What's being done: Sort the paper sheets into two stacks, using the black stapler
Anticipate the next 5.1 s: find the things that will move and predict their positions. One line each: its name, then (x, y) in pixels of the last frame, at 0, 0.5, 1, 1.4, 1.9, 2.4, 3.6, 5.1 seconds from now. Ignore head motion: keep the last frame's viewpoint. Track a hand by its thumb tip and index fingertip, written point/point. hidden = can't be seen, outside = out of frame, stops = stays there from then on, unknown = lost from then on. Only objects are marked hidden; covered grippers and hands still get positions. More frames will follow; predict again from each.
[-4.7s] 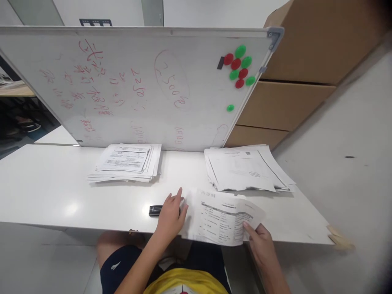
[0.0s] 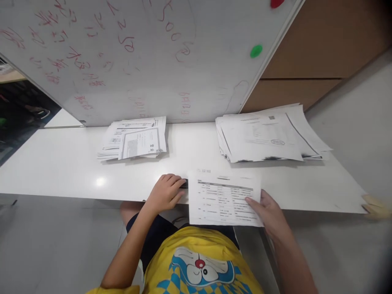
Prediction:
sheets printed with text columns: (225, 197) (222, 197) (214, 194) (214, 195) (212, 195) (269, 143) (266, 135) (266, 135)
certificate sheet with gray border: (140, 143) (140, 143) (140, 143) (140, 143) (140, 143) (140, 143) (209, 191) (237, 179)
form sheet with black-lined table: (130, 127) (130, 127) (130, 127) (130, 127) (130, 127) (130, 127) (126, 134) (248, 179)
left hand: (182, 190)/(186, 182) (180, 186)/(184, 178) (182, 188)/(188, 180) (179, 186)/(190, 179) (179, 187)/(190, 178) (158, 167)/(162, 156) (155, 149)/(149, 136) (211, 180)/(203, 166)
right hand: (246, 196)/(246, 189) (240, 195)/(240, 188) (232, 192)/(234, 187) (235, 193)/(230, 187) (234, 192)/(227, 186) (299, 144)/(295, 140) (240, 185)/(243, 173) (278, 191)/(276, 185)

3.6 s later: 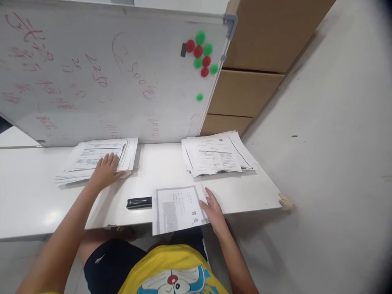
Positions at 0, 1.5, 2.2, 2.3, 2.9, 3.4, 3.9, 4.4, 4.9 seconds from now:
black stapler: (141, 203) (141, 203) (148, 200) (147, 201) (149, 198) (151, 198) (147, 199) stops
certificate sheet with gray border: (179, 209) (200, 195) hidden hidden hidden hidden hidden hidden hidden
form sheet with black-lined table: (98, 157) (202, 193) (197, 201) (189, 207) (185, 204) (180, 207) (180, 206) (229, 141) (217, 142)
left hand: (127, 172)/(122, 159) (175, 197)/(169, 185) (156, 200)/(159, 185) (152, 207)/(157, 190) (152, 200)/(157, 192) (157, 201)/(162, 193) (157, 203)/(163, 193) (133, 192)/(136, 182) (106, 180)/(106, 168)
right hand: (199, 200)/(204, 189) (225, 201)/(224, 196) (220, 196)/(215, 192) (213, 198)/(207, 194) (205, 198)/(200, 198) (200, 199)/(196, 199) (199, 197)/(195, 197) (246, 139)/(244, 139) (230, 143)/(231, 135)

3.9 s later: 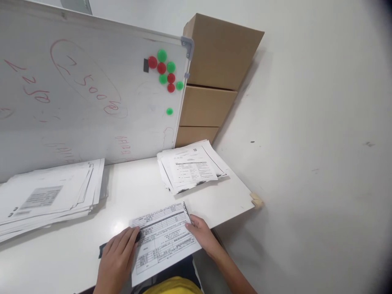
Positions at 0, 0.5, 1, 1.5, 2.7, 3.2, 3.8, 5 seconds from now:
form sheet with black-lined table: (162, 240) (204, 153) (193, 155) stops
sheet with gray text block: (42, 198) (42, 198) (42, 198) (75, 203) (179, 222) (182, 227) (183, 231) (184, 228)
blank white sheet: hidden hidden hidden (90, 201) (156, 236) (161, 242) (152, 252) (66, 184)
left hand: (134, 243)/(141, 228) (99, 239)/(103, 223) (56, 229)/(54, 214) (67, 225)/(85, 209) (141, 226)/(133, 236) (151, 240)/(154, 248) (146, 234)/(144, 239) (34, 188)/(24, 199)
right hand: (182, 223)/(179, 222) (218, 150)/(217, 149) (205, 155)/(205, 148) (169, 213)/(164, 209) (198, 206)/(195, 204) (203, 209)/(199, 204) (198, 209)/(196, 206) (201, 213)/(206, 212)

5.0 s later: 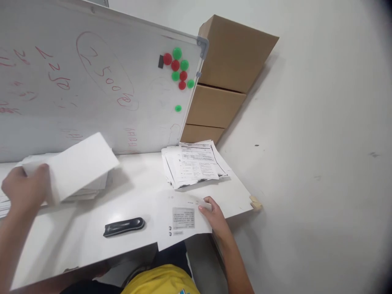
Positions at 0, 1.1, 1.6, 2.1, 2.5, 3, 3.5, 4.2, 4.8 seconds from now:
sheet with gray text block: (183, 219) (186, 225) (181, 234) (171, 228) (168, 230) (169, 224) (198, 152) stops
blank white sheet: (77, 167) (56, 178) (56, 178) (56, 178) (56, 178) (56, 178) (56, 178) (60, 178) (156, 229)
left hand: (49, 167)/(39, 176) (158, 233)/(162, 228) (131, 225)/(130, 214) (131, 226)/(129, 216) (141, 213)/(143, 199) (141, 202)/(151, 191) (85, 199)/(82, 186) (59, 206)/(65, 194) (138, 245)/(147, 233)
right hand: (200, 206)/(205, 207) (207, 214)/(206, 215) (200, 223)/(195, 215) (190, 219)/(186, 212) (186, 218)/(182, 211) (185, 213)/(180, 207) (212, 144)/(214, 142) (183, 205)/(178, 198) (165, 245)/(169, 212)

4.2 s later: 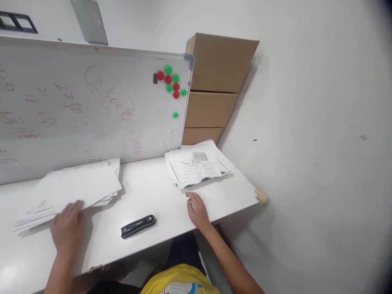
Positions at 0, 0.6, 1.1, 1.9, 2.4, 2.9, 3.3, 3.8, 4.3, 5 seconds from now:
blank white sheet: (83, 188) (166, 224) (180, 222) (205, 215) (194, 221) (203, 205) (202, 216) (190, 212) (184, 218) (182, 224)
blank white sheet: hidden (83, 182) (91, 180) (182, 214) (191, 218) (201, 203) (200, 213) (190, 212) (184, 217) (182, 223)
left hand: (82, 213)/(86, 201) (152, 241)/(159, 230) (105, 201)/(103, 189) (185, 235)/(191, 231) (185, 232)/(188, 214) (175, 208)/(163, 187) (171, 207)/(170, 206) (166, 223)/(163, 216) (152, 221)/(150, 210) (151, 222)/(151, 214)
right hand: (190, 204)/(185, 198) (177, 240)/(178, 211) (199, 239)/(182, 219) (207, 217)/(204, 207) (211, 223)/(212, 218) (218, 215)/(219, 216) (214, 216)/(213, 214) (207, 210)/(205, 204) (204, 215)/(200, 214) (201, 222)/(196, 221)

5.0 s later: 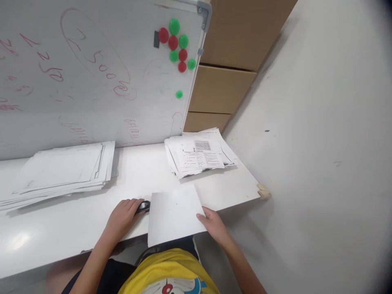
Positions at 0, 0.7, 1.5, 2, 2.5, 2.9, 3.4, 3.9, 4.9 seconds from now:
blank white sheet: (176, 215) (173, 218) (172, 217) (201, 215) (206, 146) (198, 150) stops
blank white sheet: (176, 215) (173, 218) (172, 217) (201, 215) (206, 146) (198, 150) stops
blank white sheet: (61, 167) (61, 167) (61, 167) (61, 167) (54, 179) (61, 215) (121, 240) (135, 246) (168, 211)
white sheet with sparse print: hidden hidden hidden hidden hidden (34, 187) (34, 187) (34, 187) (110, 209)
left hand: (143, 210)/(143, 202) (142, 211)/(145, 201) (157, 193)/(160, 185) (136, 185)/(135, 171) (82, 204)/(92, 193) (97, 229)/(105, 218) (120, 212)/(131, 212) (114, 201)/(112, 194) (148, 219)/(156, 203)
right hand: (196, 213)/(191, 211) (194, 213)/(189, 210) (193, 215)/(188, 213) (223, 203)/(221, 199) (214, 150)/(215, 144) (196, 155)/(201, 148) (158, 216)/(155, 196) (161, 211)/(169, 194) (182, 205)/(181, 195)

